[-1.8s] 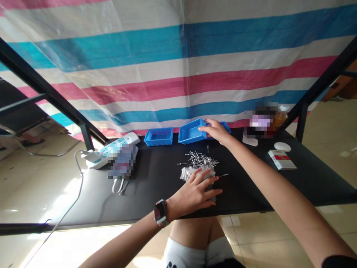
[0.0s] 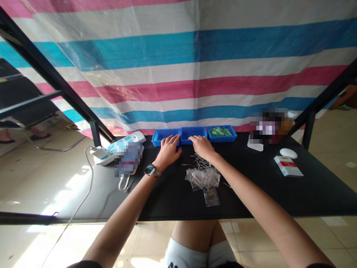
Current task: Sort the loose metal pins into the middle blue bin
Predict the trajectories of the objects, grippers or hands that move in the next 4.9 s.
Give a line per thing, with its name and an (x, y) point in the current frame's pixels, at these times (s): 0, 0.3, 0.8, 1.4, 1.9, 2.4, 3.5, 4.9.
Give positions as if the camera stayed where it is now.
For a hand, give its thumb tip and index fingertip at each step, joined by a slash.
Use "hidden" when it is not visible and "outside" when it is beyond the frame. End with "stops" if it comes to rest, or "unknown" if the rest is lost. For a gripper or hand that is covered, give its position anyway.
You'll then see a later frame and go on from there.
blue plastic bin: (221, 133) (221, 133) (221, 133) (221, 133) (222, 134) (227, 138) (228, 146) (226, 130)
bunch of small green bags: (221, 132) (221, 132) (221, 132) (221, 132) (220, 132) (226, 137) (222, 159) (232, 163)
left hand: (180, 148)/(181, 135) (180, 148)/(181, 135) (179, 148)/(182, 136) (180, 149)/(181, 134) (216, 206)/(223, 181) (219, 198)/(225, 182) (225, 196)/(233, 181) (237, 156)/(234, 147)
right hand: (195, 142)/(188, 140) (195, 142)/(188, 140) (194, 142)/(187, 141) (212, 126)/(207, 124) (227, 129)/(222, 129) (238, 133)/(234, 132) (235, 153)/(230, 157) (228, 124)/(225, 123)

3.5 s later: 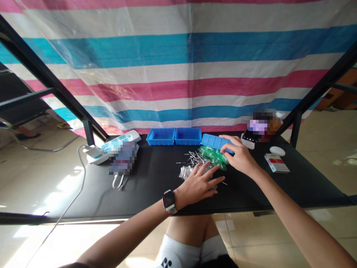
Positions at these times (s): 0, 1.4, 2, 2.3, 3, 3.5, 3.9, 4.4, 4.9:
blue plastic bin: (216, 143) (216, 130) (215, 133) stops
bunch of small green bags: (213, 156) (224, 161) (225, 165) (226, 165) (228, 166) (229, 166) (219, 166) stops
left hand: (217, 192)/(225, 178) (229, 154)/(226, 145) (230, 159)/(226, 150) (230, 161)/(228, 152) (231, 161)/(232, 154) (232, 161)/(232, 156) (204, 143)/(207, 141) (181, 135)/(177, 134) (181, 137)/(178, 134)
right hand: (227, 151)/(222, 155) (221, 123)/(219, 122) (222, 129)/(216, 126) (221, 129)/(215, 125) (221, 131)/(215, 128) (221, 132)/(214, 129) (216, 129)/(212, 128) (198, 138)/(199, 138) (199, 138)/(198, 138)

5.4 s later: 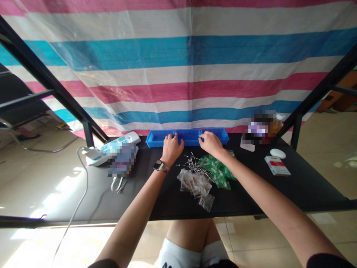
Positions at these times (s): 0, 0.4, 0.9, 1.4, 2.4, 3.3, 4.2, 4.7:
pile of loose metal pins: (194, 164) (194, 164) (194, 164) (192, 160) hidden hidden (198, 171) (198, 171)
bunch of small clear bags: (195, 183) (195, 183) (195, 183) (202, 183) (199, 179) (198, 181) (192, 172) (191, 177)
bunch of small green bags: (217, 170) (217, 170) (216, 166) (205, 161) (208, 161) (199, 157) (199, 157) (197, 161)
left hand: (181, 140)/(177, 135) (181, 139)/(177, 135) (188, 181)/(195, 159) (205, 194)/(207, 167) (191, 192)/(204, 162) (195, 170)/(199, 161) (195, 152)/(194, 145) (196, 155)/(189, 157)
right hand: (200, 139)/(198, 137) (200, 138)/(199, 138) (224, 160)/(218, 150) (210, 174)/(206, 157) (216, 207)/(213, 169) (202, 174)/(198, 165) (198, 152)/(197, 152) (197, 156)/(197, 153)

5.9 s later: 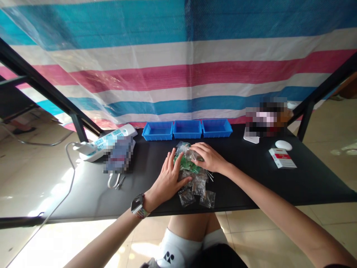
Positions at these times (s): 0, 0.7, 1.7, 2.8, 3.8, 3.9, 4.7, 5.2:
pile of loose metal pins: (208, 176) (206, 176) hidden (187, 175) (187, 175) (187, 175) (188, 181) (188, 186)
bunch of small clear bags: (196, 184) (193, 184) (199, 163) (197, 165) (196, 167) (196, 168) (196, 177) (194, 181)
bunch of small green bags: (189, 162) (192, 160) (191, 151) (188, 153) (187, 154) (187, 154) (182, 156) (178, 159)
left hand: (190, 177)/(183, 152) (185, 203)/(196, 166) (186, 159)/(193, 152) (174, 149)/(170, 144) (175, 176)/(177, 152) (175, 179)/(177, 153) (186, 202)/(189, 167) (195, 197)/(195, 169)
right hand: (192, 161)/(188, 149) (210, 201)/(198, 165) (198, 156)/(192, 152) (214, 151)/(215, 146) (210, 159)/(207, 142) (205, 161)/(202, 143) (192, 161)/(187, 147) (180, 149)/(172, 145)

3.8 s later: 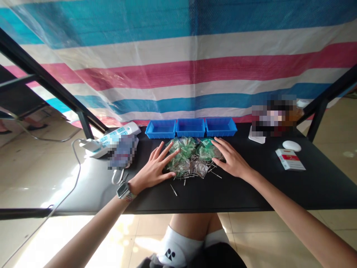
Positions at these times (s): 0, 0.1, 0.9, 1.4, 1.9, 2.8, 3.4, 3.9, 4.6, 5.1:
pile of loose metal pins: (190, 174) (190, 174) (191, 180) (191, 185) (188, 184) (195, 189) (196, 180) (206, 178) stops
bunch of small clear bags: (199, 167) (198, 167) (199, 176) (198, 179) (198, 180) (193, 174) (203, 164) (202, 164) (206, 165) (206, 165)
bunch of small green bags: (190, 153) (189, 152) (185, 154) (181, 157) (183, 159) (189, 156) (188, 159) (190, 160) (189, 164) (189, 164)
small clear plastic bag: hidden hidden hidden hidden hidden hidden hidden hidden (180, 143) (189, 139)
left hand: (178, 174)/(180, 150) (178, 178)/(180, 152) (188, 201)/(192, 166) (197, 197)/(198, 168) (190, 196)/(193, 173) (195, 188)/(191, 158) (182, 168)/(182, 146) (189, 174)/(184, 151) (181, 143)/(182, 144) (189, 137)/(188, 139)
right hand: (213, 158)/(211, 141) (208, 160)/(206, 142) (194, 160)/(190, 146) (183, 148)/(175, 143) (182, 147)/(175, 141) (199, 173)/(194, 152) (203, 180)/(213, 151) (201, 180)/(198, 158) (208, 168)/(203, 154) (198, 141)/(189, 136)

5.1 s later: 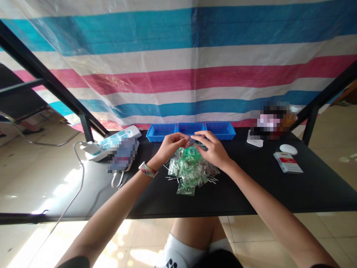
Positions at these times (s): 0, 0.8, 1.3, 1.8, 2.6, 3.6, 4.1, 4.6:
small clear plastic bag: (190, 141) (194, 143) (170, 133) hidden hidden hidden hidden hidden
small clear plastic bag: hidden hidden hidden (209, 153) (190, 144) (191, 149) (161, 131) hidden
left hand: (190, 139)/(189, 141) (186, 149)/(192, 142) (169, 132)/(170, 133) (167, 134)/(166, 125) (189, 148)/(188, 147) (185, 148)/(188, 145) (162, 130)/(162, 129) (159, 131)/(158, 127)
right hand: (199, 144)/(190, 138) (196, 147)/(194, 139) (205, 157)/(199, 158) (206, 158)/(207, 156) (197, 151)/(195, 136) (196, 149)/(194, 152) (200, 172)/(196, 165) (201, 163)/(200, 160)

